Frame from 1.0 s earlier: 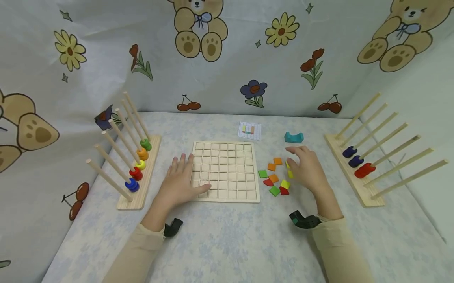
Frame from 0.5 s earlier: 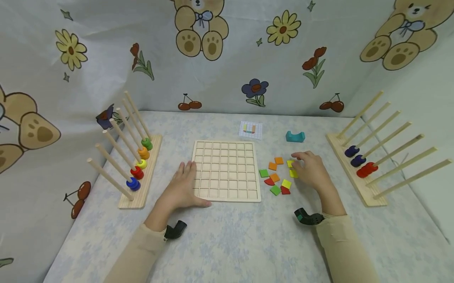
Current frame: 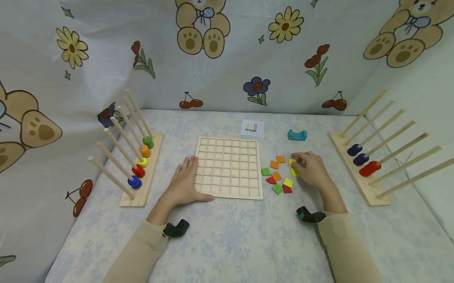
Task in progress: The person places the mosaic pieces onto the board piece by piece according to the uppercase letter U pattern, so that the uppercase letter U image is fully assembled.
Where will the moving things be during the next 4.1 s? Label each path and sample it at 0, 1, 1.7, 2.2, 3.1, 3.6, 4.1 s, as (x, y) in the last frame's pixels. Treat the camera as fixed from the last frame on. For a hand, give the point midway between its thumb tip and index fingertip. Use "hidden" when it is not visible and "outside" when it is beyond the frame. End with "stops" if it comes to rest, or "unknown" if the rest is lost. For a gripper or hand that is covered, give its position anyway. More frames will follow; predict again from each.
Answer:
yellow square tile: (292, 163) (285, 156) (237, 145) (218, 145) (211, 146) stops
right hand: (296, 160) (288, 154) (240, 143) (220, 143) (214, 145) (218, 144) (257, 152)

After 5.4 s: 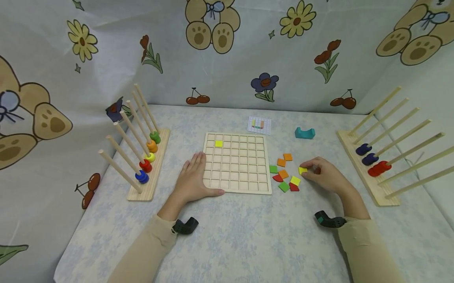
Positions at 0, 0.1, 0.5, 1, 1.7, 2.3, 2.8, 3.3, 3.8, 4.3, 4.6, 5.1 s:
yellow square tile: (303, 170) (304, 170) (298, 161) (258, 147) (220, 146) (218, 149) stops
yellow square tile: (295, 181) (295, 181) (295, 181) (295, 181) (295, 181) (295, 181) (295, 181) (295, 181) (295, 181) (295, 179) (295, 178) (289, 171)
right hand: (305, 171) (305, 171) (301, 161) (261, 147) (221, 147) (219, 150) (221, 152) (254, 155) (290, 169) (297, 180) (297, 180) (292, 172)

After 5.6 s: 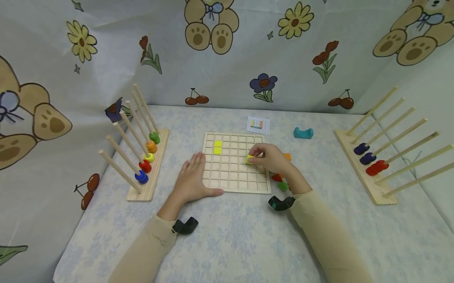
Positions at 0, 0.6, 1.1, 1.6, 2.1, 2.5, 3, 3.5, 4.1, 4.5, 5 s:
yellow square tile: (250, 159) (218, 155) stops
red quarter-circle tile: (277, 178) (277, 178) (277, 178) (277, 178) (277, 178) (277, 178) (277, 177) (277, 177) (277, 174) (265, 165) (232, 162)
right hand: (252, 159) (220, 156) (217, 156) (217, 158) (223, 159) (249, 160) (273, 174) (278, 181) (279, 179) (265, 169) (231, 165)

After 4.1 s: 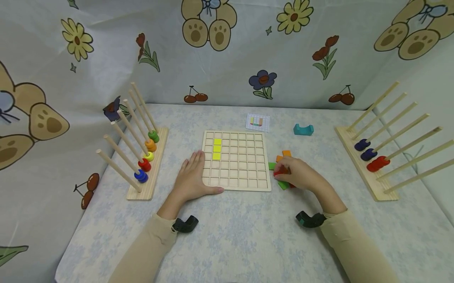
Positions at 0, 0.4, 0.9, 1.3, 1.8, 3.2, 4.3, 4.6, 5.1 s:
red quarter-circle tile: (277, 172) (265, 163) (231, 160) (220, 158) (216, 161) stops
green square tile: (272, 166) (272, 166) (272, 166) (272, 166) (272, 166) hidden (273, 162) (257, 160) (229, 160)
right hand: (279, 177) (265, 167) (231, 163) (219, 160) (216, 162) (246, 160) (276, 163) (260, 160) (231, 161)

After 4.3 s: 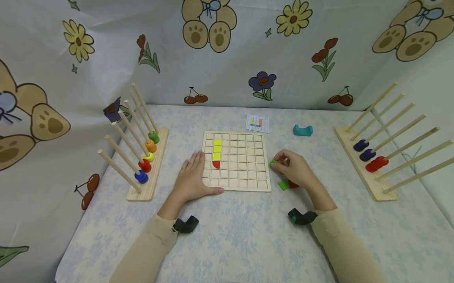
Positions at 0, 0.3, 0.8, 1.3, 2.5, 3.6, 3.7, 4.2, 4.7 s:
green square tile: (273, 163) (257, 160) (229, 161) (224, 164) stops
green square tile: (284, 185) (284, 185) (284, 185) (284, 185) (284, 185) (280, 173) (276, 169) (242, 164) (233, 164)
right hand: (276, 163) (260, 160) (231, 161) (225, 163) (274, 173) (282, 176) (277, 172) (243, 163) (235, 163)

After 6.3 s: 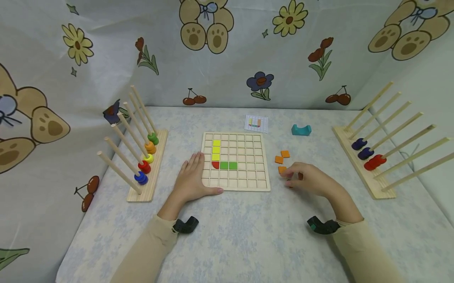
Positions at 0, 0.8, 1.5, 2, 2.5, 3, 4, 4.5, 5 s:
red quarter-circle tile: hidden (288, 179) (249, 160) (243, 162) stops
right hand: (287, 181) (289, 181) (249, 163) (243, 163) (243, 165) (242, 165) (242, 165) (241, 165) (246, 162)

